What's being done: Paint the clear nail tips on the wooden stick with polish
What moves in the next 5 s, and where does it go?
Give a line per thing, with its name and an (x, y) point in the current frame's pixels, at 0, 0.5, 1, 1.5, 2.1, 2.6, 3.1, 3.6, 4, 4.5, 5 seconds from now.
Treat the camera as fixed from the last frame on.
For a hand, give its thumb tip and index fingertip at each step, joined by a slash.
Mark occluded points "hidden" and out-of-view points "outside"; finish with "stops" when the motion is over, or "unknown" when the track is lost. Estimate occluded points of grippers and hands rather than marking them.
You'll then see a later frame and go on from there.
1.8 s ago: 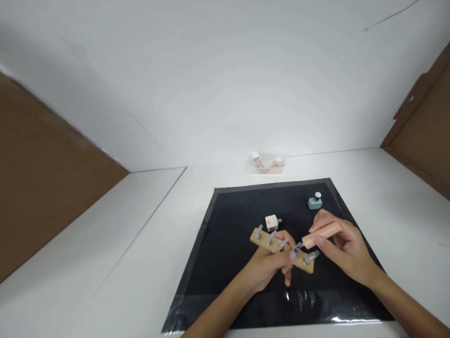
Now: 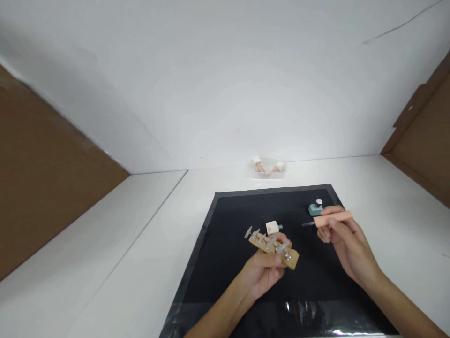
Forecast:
pink-handled nail polish brush: (329, 220) (327, 220) (328, 227) (322, 252) (321, 256) (321, 253) (322, 254) (319, 253) (328, 246) stops
left hand: (283, 262)/(281, 245) (291, 276)/(281, 261) (292, 278)/(283, 272) (298, 275)/(291, 269) (300, 275)/(293, 269) (303, 277)/(294, 269) (303, 277)/(295, 271) (301, 278)/(294, 269) (300, 280)/(293, 272) (301, 280)/(293, 272) (298, 277)/(289, 268)
right hand: (330, 216)/(322, 217) (327, 218)/(321, 219) (332, 226)/(322, 229) (327, 260)/(314, 262) (321, 261)/(313, 266) (322, 259)/(314, 268) (320, 257)/(316, 270) (319, 257)/(315, 268) (328, 248)/(323, 259) (327, 246)/(327, 257) (327, 247)/(323, 257)

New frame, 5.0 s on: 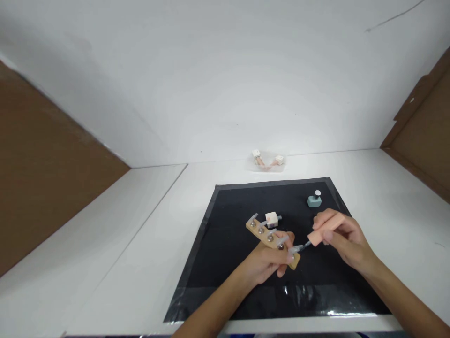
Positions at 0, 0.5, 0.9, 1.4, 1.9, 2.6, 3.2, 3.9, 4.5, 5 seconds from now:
wooden stick with clear nail tips: (272, 241) (273, 238) (273, 237) (272, 261) (272, 260) (274, 257) (277, 259) (274, 251) (277, 244) (278, 251)
pink-handled nail polish brush: (323, 231) (325, 238) (325, 234) (323, 233) (318, 235) (318, 236) (316, 229) (317, 227) (312, 233) (317, 227)
left hand: (295, 260)/(287, 253) (297, 257)/(289, 252) (297, 256)/(288, 252) (298, 259)/(297, 263) (299, 256)/(299, 261) (299, 253)/(297, 259) (302, 257)/(298, 261) (306, 262)/(297, 260) (304, 266)/(296, 258) (310, 272)/(301, 265)
right hand: (323, 231)/(319, 241) (320, 242)/(315, 248) (319, 235)/(317, 247) (320, 231)/(321, 245) (309, 235)/(317, 251) (313, 236)/(317, 249) (310, 229)/(313, 242) (312, 225)/(314, 239) (307, 233)/(306, 242) (315, 227)/(312, 236)

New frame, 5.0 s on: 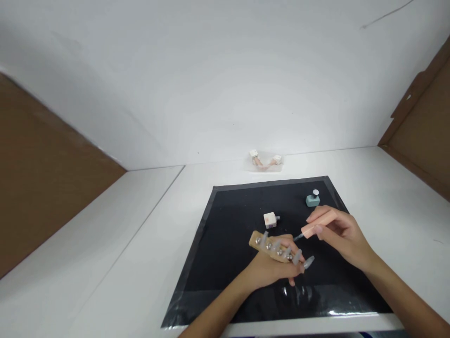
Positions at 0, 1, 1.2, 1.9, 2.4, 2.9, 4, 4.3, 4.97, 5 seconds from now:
wooden stick with clear nail tips: (277, 252) (279, 253) (279, 249) (280, 248) (282, 256) (287, 258) (283, 253) stops
pink-handled nail polish brush: (316, 225) (316, 225) (313, 231) (308, 232) (314, 227) (309, 240) (307, 232) (302, 233) (306, 224) (307, 223)
left hand: (310, 273)/(300, 266) (306, 272)/(297, 267) (307, 274)/(300, 267) (306, 276)/(298, 264) (308, 283)/(300, 272) (305, 279)/(299, 272) (310, 283)/(302, 272) (307, 285)/(305, 275) (307, 286)/(301, 276) (307, 287)/(301, 276)
right hand: (314, 226)/(311, 236) (310, 223)/(311, 237) (312, 233)/(306, 237) (304, 235)/(300, 237) (312, 229)/(308, 236) (305, 242)/(307, 253) (307, 235)/(299, 230) (301, 238)/(292, 230) (304, 225)/(298, 229) (305, 224)/(298, 228)

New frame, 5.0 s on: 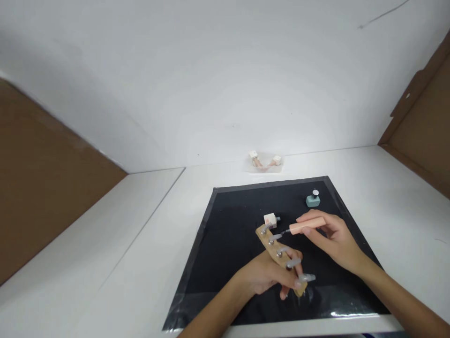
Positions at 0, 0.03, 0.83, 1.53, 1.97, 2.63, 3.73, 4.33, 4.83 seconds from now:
wooden stick with clear nail tips: (281, 256) (280, 256) (294, 271) (292, 271) (283, 266) (286, 269) (289, 272) (286, 276) (289, 271)
pink-handled nail polish brush: (304, 226) (305, 225) (307, 239) (308, 231) (306, 226) (300, 231) (306, 233) (309, 222) (309, 228)
left hand: (305, 290)/(299, 279) (305, 290)/(299, 279) (306, 304)/(302, 291) (306, 306)/(301, 296) (303, 309)/(301, 296) (303, 316)/(306, 302) (309, 327)/(306, 308) (304, 329)/(304, 310) (314, 318)/(307, 300)
right hand: (302, 227)/(296, 231) (302, 226)/(296, 230) (307, 236)/(303, 246) (305, 224)/(308, 240) (306, 228)/(298, 229) (298, 236)/(289, 229) (305, 236)/(297, 231) (306, 222)/(301, 222) (305, 228)/(301, 232)

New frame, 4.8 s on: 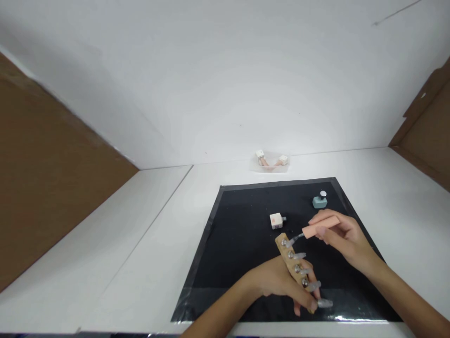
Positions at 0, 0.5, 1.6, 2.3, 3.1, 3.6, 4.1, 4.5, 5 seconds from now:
pink-handled nail polish brush: (318, 227) (317, 224) (313, 233) (318, 231) (318, 234) (315, 237) (319, 240) stops
left hand: (322, 317)/(314, 300) (321, 311)/(315, 293) (320, 304)/(315, 290) (319, 301)/(313, 288) stops
right hand: (314, 227)/(309, 231) (315, 223)/(310, 227) (311, 231)/(304, 231) (314, 227)/(313, 239) (316, 229)/(313, 241) (314, 234)/(310, 240) (314, 234)/(314, 250) (314, 236)/(313, 251) (316, 232)/(315, 248)

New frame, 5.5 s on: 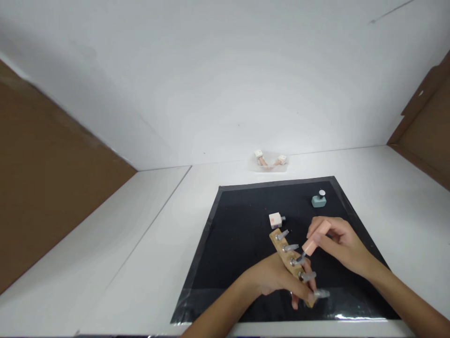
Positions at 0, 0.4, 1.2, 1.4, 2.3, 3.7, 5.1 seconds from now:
wooden stick with clear nail tips: (292, 263) (291, 263) (289, 262) (289, 262) (287, 259) (286, 256) (284, 254)
pink-handled nail polish brush: (315, 240) (319, 238) (317, 248) (319, 247) (321, 250) (326, 248) (327, 252)
left hand: (314, 304)/(309, 292) (315, 303)/(310, 292) (314, 300)/(310, 292) (314, 301)/(310, 291) (308, 297)/(307, 287) (312, 289)/(305, 275) (309, 289)/(304, 276)
right hand: (311, 233)/(311, 252) (316, 230)/(317, 249) (315, 243)/(317, 254) (314, 240)/(318, 253) (320, 246)/(316, 257) (320, 243)/(327, 260) (326, 247)/(323, 261)

